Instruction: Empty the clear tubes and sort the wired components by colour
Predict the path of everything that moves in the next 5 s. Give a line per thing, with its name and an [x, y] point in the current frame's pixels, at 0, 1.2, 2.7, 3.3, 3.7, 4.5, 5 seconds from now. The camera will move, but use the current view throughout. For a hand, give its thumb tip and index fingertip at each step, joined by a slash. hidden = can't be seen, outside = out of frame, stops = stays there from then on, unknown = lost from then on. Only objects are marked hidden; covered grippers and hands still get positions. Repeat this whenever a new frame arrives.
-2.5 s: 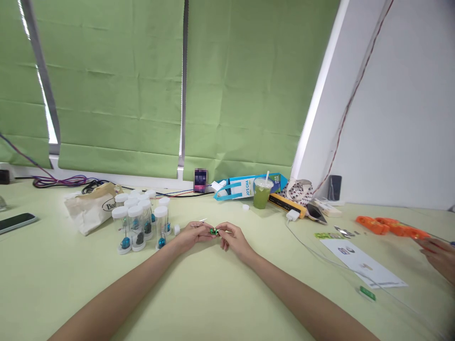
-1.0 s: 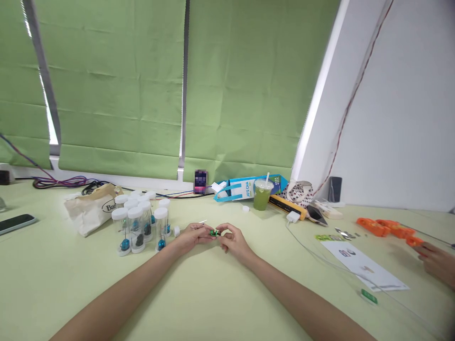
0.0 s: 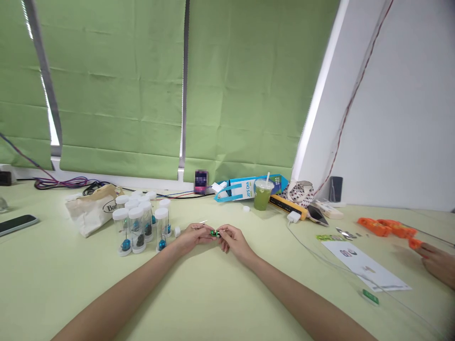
right hand: [221, 230]/[218, 233] [220, 238]/[218, 233] [220, 233]/[218, 233] [218, 240]/[219, 235] stops

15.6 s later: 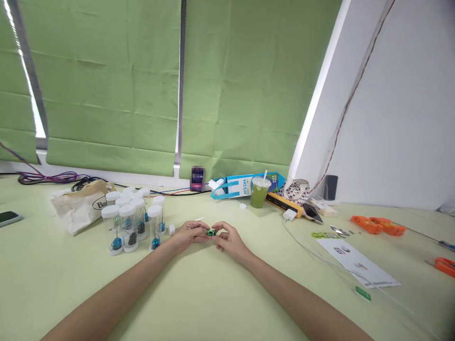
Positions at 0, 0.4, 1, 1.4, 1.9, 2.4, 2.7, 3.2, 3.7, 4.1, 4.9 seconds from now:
clear tube with white cap: [186, 224] [186, 224] [186, 224] [186, 224] [186, 224] [186, 224] [186, 224] [186, 224] [188, 225] [194, 229] [196, 231]
left hand: [206, 231]/[209, 230] [206, 232]/[209, 230] [206, 231]/[209, 230] [206, 232]/[210, 231] [207, 233]/[209, 231] [208, 233]/[210, 232] [212, 235]/[210, 232] [196, 230]/[202, 217] [200, 229]/[205, 222] [205, 236]/[213, 227] [214, 237]/[219, 226]
right hand: [214, 238]/[214, 230] [215, 234]/[214, 230] [214, 236]/[214, 230] [216, 230]/[213, 230] [214, 235]/[214, 230] [214, 236]/[214, 232] [213, 242]/[211, 236] [219, 233]/[216, 230] [222, 229]/[222, 228] [217, 232]/[218, 230] [216, 233]/[213, 233]

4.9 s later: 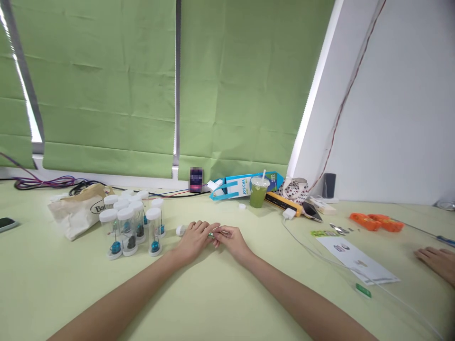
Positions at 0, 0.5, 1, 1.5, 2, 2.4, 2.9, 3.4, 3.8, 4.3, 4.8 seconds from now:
left hand: [214, 238]/[218, 227] [211, 236]/[215, 228] [211, 236]/[214, 230] [212, 237]/[215, 230] [211, 235]/[213, 225] [214, 238]/[212, 232] [214, 237]/[211, 230] [215, 239]/[215, 228] [215, 240]/[218, 230] [213, 237]/[217, 227] [207, 231]/[212, 230]
right hand: [216, 234]/[213, 234] [216, 234]/[215, 231] [217, 235]/[213, 235] [216, 241]/[207, 233] [225, 235]/[220, 227] [221, 237]/[219, 238] [227, 230]/[224, 232] [221, 232]/[218, 232] [219, 234]/[213, 234] [219, 236]/[209, 230] [231, 228]/[223, 226]

